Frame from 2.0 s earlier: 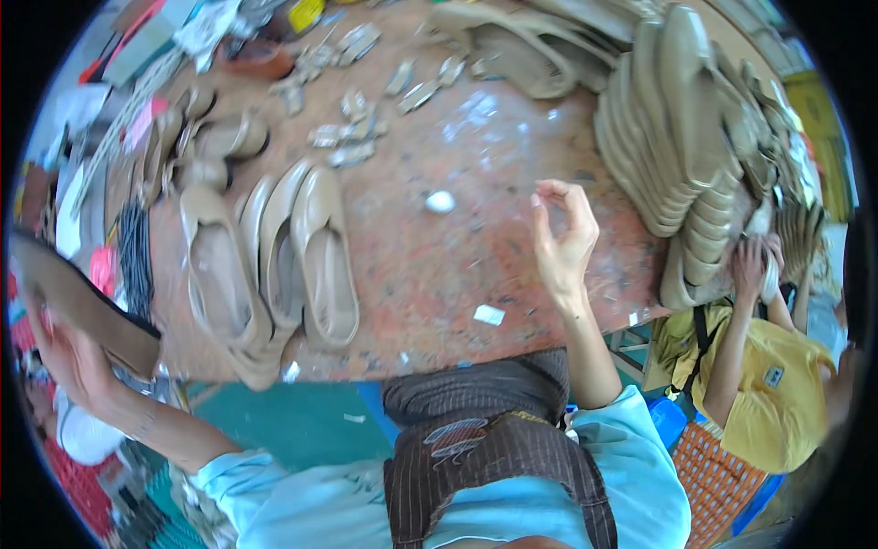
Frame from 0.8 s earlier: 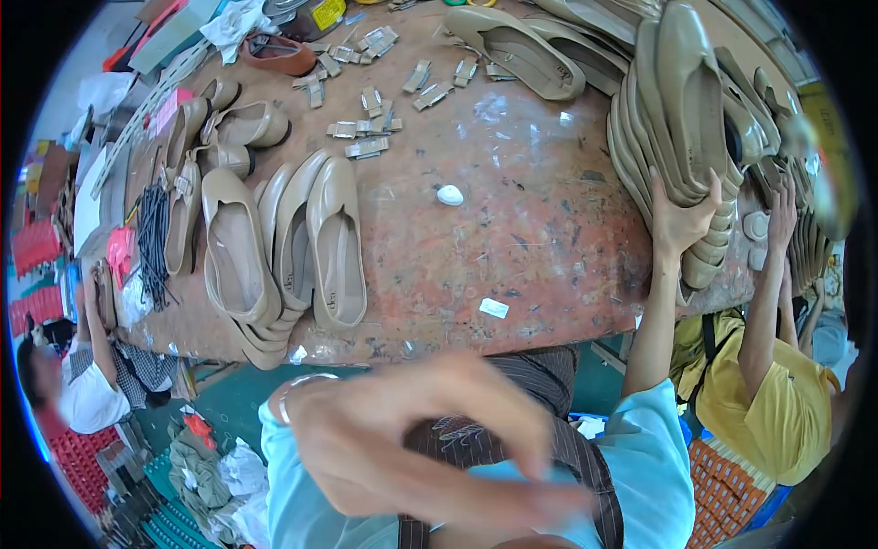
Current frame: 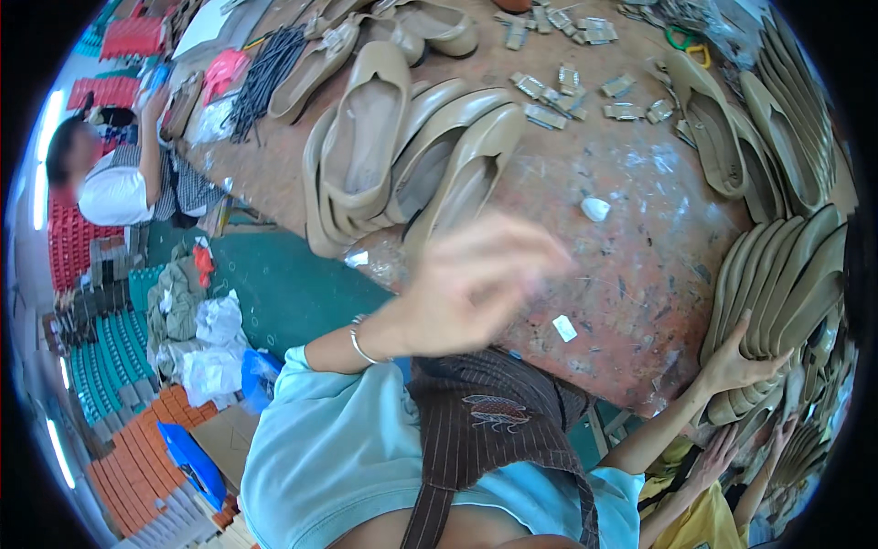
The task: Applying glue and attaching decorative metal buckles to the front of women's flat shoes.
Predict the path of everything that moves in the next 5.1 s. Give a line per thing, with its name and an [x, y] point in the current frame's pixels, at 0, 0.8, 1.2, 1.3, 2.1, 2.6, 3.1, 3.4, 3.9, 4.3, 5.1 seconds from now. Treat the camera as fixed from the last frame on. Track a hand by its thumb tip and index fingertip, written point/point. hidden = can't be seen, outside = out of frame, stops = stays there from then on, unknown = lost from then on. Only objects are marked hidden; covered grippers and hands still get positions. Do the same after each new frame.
small white glue bottle: [595, 209] [596, 208] [614, 242] [614, 273] [585, 300] [581, 296] [580, 298] [584, 300] [643, 222] [621, 209] [621, 209]
beige flat shoe: [368, 130] [516, 296] [523, 320] [524, 316] stops
beige strap with metal buckle: [624, 111] [624, 111] [624, 111] [624, 111] [624, 111] [624, 111] [624, 111] [624, 111] [624, 111] [624, 111] [614, 287]
left hand: [526, 270]/[549, 251] [477, 302]/[482, 277] [501, 344]/[513, 300] [522, 343]/[530, 301] [557, 305]/[564, 285] [557, 306]/[566, 285] [556, 308]/[567, 287] [556, 309]/[566, 289] [551, 309]/[542, 303] [549, 308]/[536, 309] [537, 298]/[541, 295]
right hand: [750, 310]/[792, 350] [581, 224]/[620, 199] [601, 239]/[612, 235] [604, 272]/[613, 266] [582, 311]/[592, 297] [580, 306]/[588, 297] [578, 308]/[588, 306] [582, 311]/[592, 308] [635, 230]/[647, 220] [659, 187]/[658, 162] [613, 305]/[629, 283]

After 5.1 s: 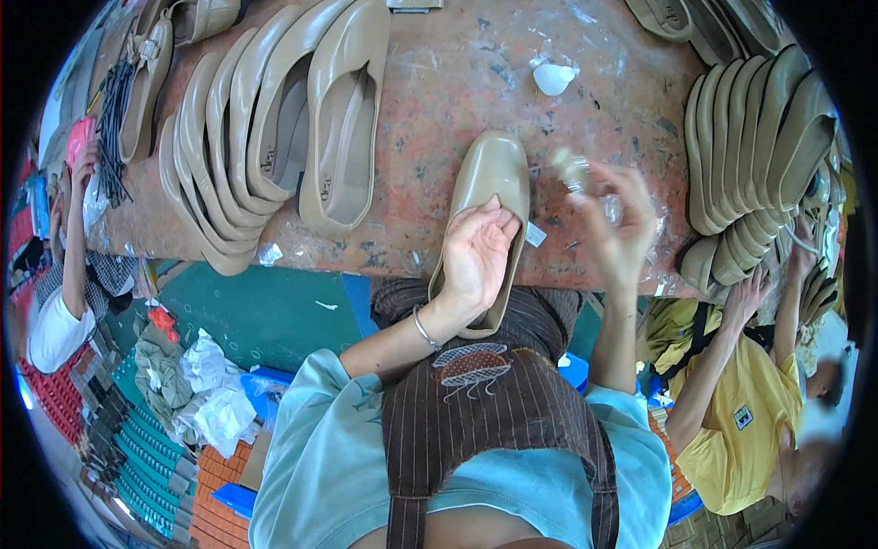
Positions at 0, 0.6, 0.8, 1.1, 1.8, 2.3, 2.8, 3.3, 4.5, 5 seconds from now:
small white glue bottle: [553, 78] [553, 78] [553, 78] [553, 78] [549, 84] [584, 214] [543, 223] [538, 215] [505, 63] [505, 63]
beige flat shoe: [483, 231] [481, 232] [479, 234] [455, 240] [77, 124] hidden hidden hidden hidden hidden
beige flat shoe: [343, 115] [343, 115] [343, 115] [343, 115] [355, 119] [485, 246] [481, 241] stops
beige strap with metal buckle: [572, 170] [496, 177] [491, 178] [429, 243] [102, 67] hidden hidden hidden hidden hidden
beige strap with metal buckle: outside outside outside outside outside outside outside outside outside [608, 42]
left hand: [486, 212]/[489, 208] [488, 205]/[500, 190] [491, 181]/[502, 173] [387, 253]/[406, 209] [329, 136]/[313, 93] [468, 273]/[461, 221] [502, 226]/[498, 195] [508, 226]/[502, 189] [495, 231]/[487, 214] [494, 224]/[480, 218]
right hand: [578, 191]/[590, 161] [518, 199]/[513, 164] [520, 209]/[517, 171] [585, 176]/[589, 144] [538, 88]/[548, 72] [562, 215]/[576, 196] [532, 230]/[547, 210] [530, 220]/[542, 204] [558, 25]/[563, 11] [602, 61]/[612, 51]

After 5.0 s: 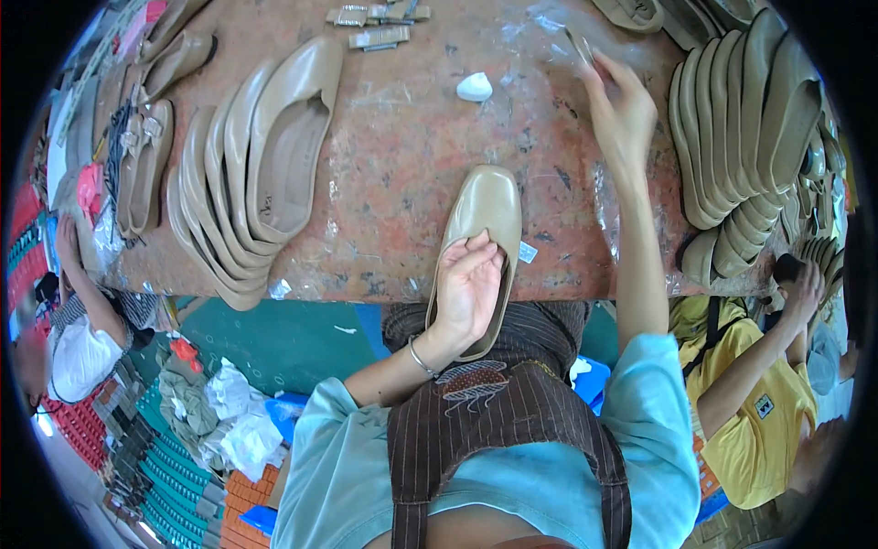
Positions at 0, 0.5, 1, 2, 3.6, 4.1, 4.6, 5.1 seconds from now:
small white glue bottle: [473, 88] [473, 88] [473, 88] [570, 153] [531, 225] [542, 229] [456, 88] [425, 94]
beige flat shoe: [291, 144] [291, 144] [291, 144] [346, 161] [478, 250] [478, 252] [480, 247] [482, 254]
beige strap with metal buckle: [580, 48] [488, 216] [485, 224] hidden hidden hidden hidden hidden
left hand: [486, 248]/[472, 244] [489, 245]/[493, 222] [477, 213]/[490, 203] [303, 153]/[297, 106] [513, 250]/[495, 210] [511, 250]/[495, 207] [510, 247]/[483, 241] [505, 250]/[483, 242]
right hand: [577, 70]/[588, 57] [509, 230]/[509, 198] [510, 239]/[510, 204] [537, 153]/[542, 140] [530, 230]/[540, 216] [541, 235]/[552, 222] [467, 99]/[465, 76] [409, 51]/[393, 37]

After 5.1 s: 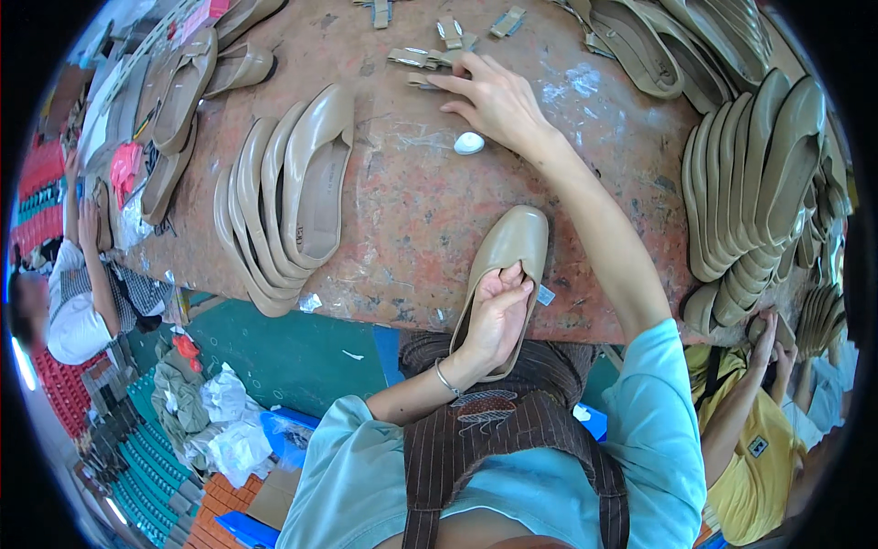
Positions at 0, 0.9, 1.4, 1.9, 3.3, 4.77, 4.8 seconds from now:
beige flat shoe: [502, 291] [500, 288] [498, 287] [325, 291] hidden hidden hidden
beige strap with metal buckle: [428, 81] [522, 248] [519, 241] hidden hidden hidden hidden
stack of nested beige shoes: [752, 172] [752, 172] [752, 172] [752, 172] [757, 201] [319, 46] [325, 46]
left hand: [526, 287]/[507, 279] [514, 271]/[521, 262] [508, 246]/[521, 236] [253, 298]/[257, 254] [400, 225]/[404, 190] [231, 84]/[191, 83] [226, 88]/[186, 85]
right hand: [457, 98]/[445, 83] [538, 240]/[538, 239] [532, 242]/[536, 238] [715, 251]/[754, 263] [688, 240]/[753, 277] [336, 63]/outside [451, 14]/outside

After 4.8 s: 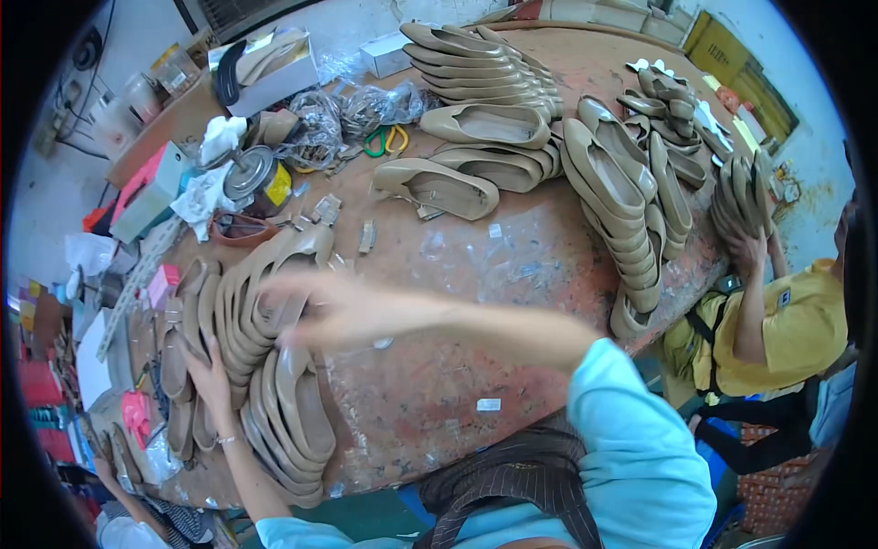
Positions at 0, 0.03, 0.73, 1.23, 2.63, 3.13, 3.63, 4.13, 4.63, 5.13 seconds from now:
small white glue bottle: [383, 342] [383, 342] [383, 342] [383, 342] [383, 342] [390, 330] [506, 355] [490, 382] [484, 395] [474, 403]
beige flat shoe: [453, 38] [453, 38] [463, 37] [455, 35] [316, 351] [346, 350] [459, 424] [453, 421] [457, 437] [455, 437]
stack of nested beige shoes: [266, 299] [270, 299] [278, 286] stops
stack of nested beige shoes: [469, 71] [469, 71] [468, 66] [467, 61] [244, 408] [263, 422] stops
left hand: [216, 339]/[183, 338] [213, 342]/[181, 340] [216, 382]/[174, 376] [214, 413]/[173, 414] [305, 395]/[256, 378] [370, 374]/[329, 344] [454, 451]/[446, 432] [450, 411]/[441, 393] [461, 429]/[452, 423] [460, 419]/[456, 415]
right hand: [287, 327]/[268, 270] [329, 275]/[310, 223] [510, 109]/[510, 56] [525, 96]/[513, 54] [396, 367]/[396, 335] [394, 337]/[393, 320] [506, 363]/[503, 351] [493, 388]/[489, 374] [491, 398]/[484, 386] [487, 405]/[481, 394]

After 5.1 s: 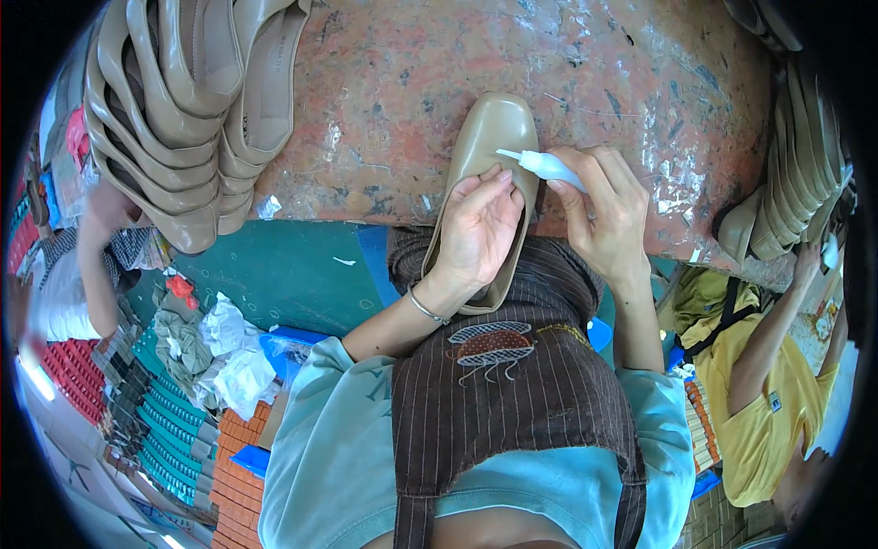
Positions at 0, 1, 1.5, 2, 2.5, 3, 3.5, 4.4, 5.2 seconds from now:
small white glue bottle: [550, 167] [551, 168] [544, 170] [650, 46] [634, 47] stops
beige strap with metal buckle: outside outside outside outside outside [717, 49] [505, 135] [487, 154] hidden
stack of nested beige shoes: [160, 117] [160, 117] [160, 117] [160, 117] [160, 117] [160, 117] [160, 117] [160, 117] [145, 95]
left hand: [501, 174]/[502, 164] [500, 173]/[500, 163] [497, 176]/[503, 168] [502, 179]/[489, 177] [495, 180]/[481, 183] [481, 164]/[493, 154] [468, 158]/[496, 138] [474, 154]/[486, 133] [178, 0]/outside
right hand: [555, 179]/[560, 157] [561, 182]/[567, 167] [556, 184]/[560, 168] [643, 65]/[652, 56] outside [723, 62]/[711, 45] [530, 136]/[525, 130] [570, 137]/[574, 123] [607, 47]/[625, 36]

